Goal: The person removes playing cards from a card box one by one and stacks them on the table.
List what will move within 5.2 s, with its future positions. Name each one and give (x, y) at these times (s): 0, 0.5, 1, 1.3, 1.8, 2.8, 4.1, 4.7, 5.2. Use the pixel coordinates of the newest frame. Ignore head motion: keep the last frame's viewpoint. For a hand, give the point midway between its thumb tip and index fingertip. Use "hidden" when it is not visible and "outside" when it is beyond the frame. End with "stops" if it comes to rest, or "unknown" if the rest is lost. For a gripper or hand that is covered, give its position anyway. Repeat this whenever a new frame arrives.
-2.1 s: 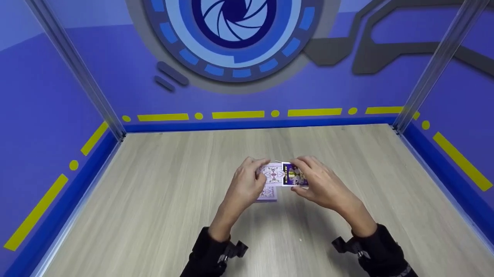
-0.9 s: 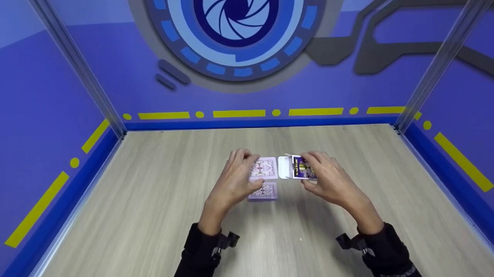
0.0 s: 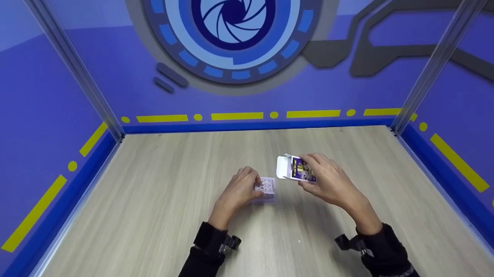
purple playing card box: (304, 170) (304, 170) (304, 171) (309, 170) (328, 170) (315, 181) (318, 177) (320, 176) (324, 174)
pink patterned playing card: hidden hidden hidden hidden hidden hidden (296, 175) (294, 176) (285, 171)
left hand: (264, 192) (262, 197) (263, 201) (264, 200) (282, 179) (303, 182) (291, 166) (295, 181) (285, 173)
right hand: (303, 173) (302, 174) (302, 174) (308, 173) (328, 174) (317, 185) (317, 180) (318, 178) (321, 177)

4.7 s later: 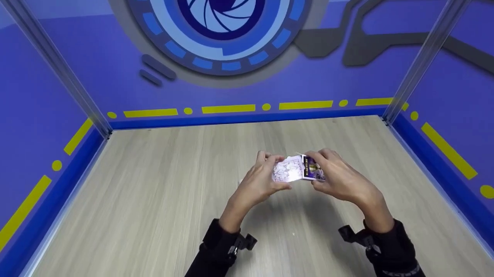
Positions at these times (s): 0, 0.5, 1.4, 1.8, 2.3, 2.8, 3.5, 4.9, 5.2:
purple playing card box: (314, 168) (317, 167) (332, 161) (332, 161) (332, 162) (332, 163) (325, 161) (305, 174) (306, 174)
pink patterned playing card: (287, 169) (280, 164) (255, 169) (260, 183) stops
left hand: (289, 174) (279, 167) (253, 173) (256, 185) (256, 190) (256, 191) (281, 163) (293, 172) (291, 170)
right hand: (312, 171) (315, 169) (332, 165) (332, 164) (331, 166) (331, 167) (323, 165) (304, 177) (305, 176)

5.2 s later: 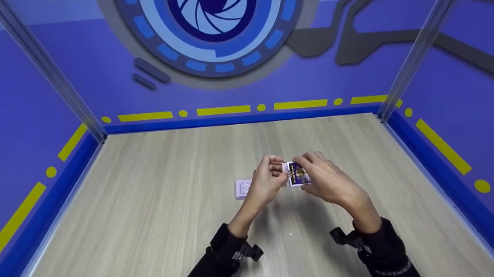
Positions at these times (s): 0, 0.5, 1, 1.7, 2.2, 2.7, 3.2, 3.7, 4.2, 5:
purple playing card box: (301, 174) (305, 170) (303, 171) (316, 162) (323, 160) (325, 160) (325, 160) (324, 161) (324, 161) (313, 161)
pink patterned playing card: (285, 172) (283, 169) (278, 171) (260, 164) (246, 175) (253, 183) (257, 185) (257, 187) (256, 187) (253, 193)
left hand: (287, 171) (279, 162) (286, 177) (265, 168) (249, 178) (253, 186) (256, 191) (255, 192) (256, 191) (281, 165)
right hand: (301, 176) (303, 173) (302, 174) (316, 166) (323, 164) (324, 165) (324, 165) (324, 165) (324, 166) (311, 165)

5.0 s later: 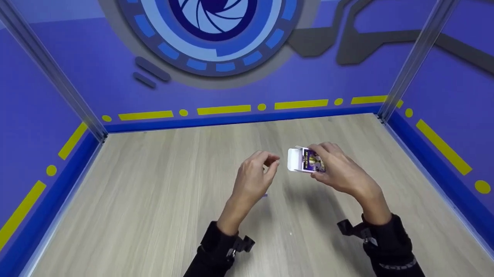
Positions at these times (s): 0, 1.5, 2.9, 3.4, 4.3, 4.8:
purple playing card box: (313, 161) (295, 173) (299, 171) (305, 167) (324, 159) (323, 158)
pink patterned playing card: hidden hidden (278, 173) (270, 167) (250, 165) (254, 177)
left hand: (281, 164) (284, 173) (284, 177) (268, 169) (249, 168) (250, 181)
right hand: (312, 164) (296, 177) (296, 175) (303, 169) (323, 162) (322, 162)

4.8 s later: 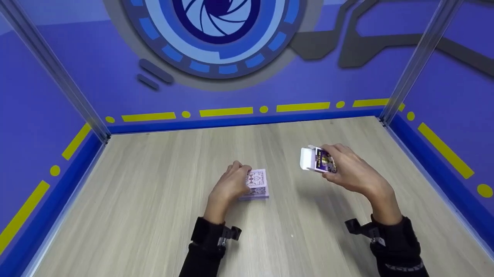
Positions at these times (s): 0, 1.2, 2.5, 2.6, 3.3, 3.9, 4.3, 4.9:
purple playing card box: (325, 160) (324, 162) (317, 161) (314, 163) (303, 172) (301, 173) (302, 172) (305, 170)
pink patterned playing card: (255, 178) (258, 188) (249, 188) stops
left hand: (252, 183) (253, 195) (282, 167) (287, 168) (290, 170) (288, 174) stops
right hand: (324, 164) (324, 166) (316, 165) (313, 167) (302, 176) stops

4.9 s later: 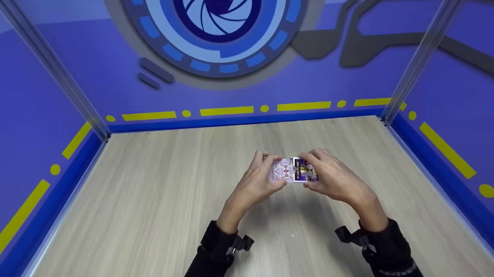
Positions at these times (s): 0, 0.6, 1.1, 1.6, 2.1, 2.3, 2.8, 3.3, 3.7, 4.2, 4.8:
purple playing card box: (306, 170) (306, 171) (316, 164) (324, 161) (325, 161) (325, 162) (324, 162) (325, 162) (325, 162) (318, 162) (304, 170)
pink patterned playing card: (283, 170) (283, 173) (265, 163) (252, 167) (253, 176) (256, 180) (259, 184) (261, 187) (259, 187) (256, 190) (256, 190)
left hand: (286, 172) (284, 176) (261, 167) (250, 170) (249, 179) (252, 184) (255, 188) (253, 191) (257, 188) (278, 167) (289, 172)
right hand: (304, 174) (305, 175) (316, 167) (323, 164) (326, 164) (325, 164) (325, 166) (325, 166) (325, 166) (318, 166) (303, 175)

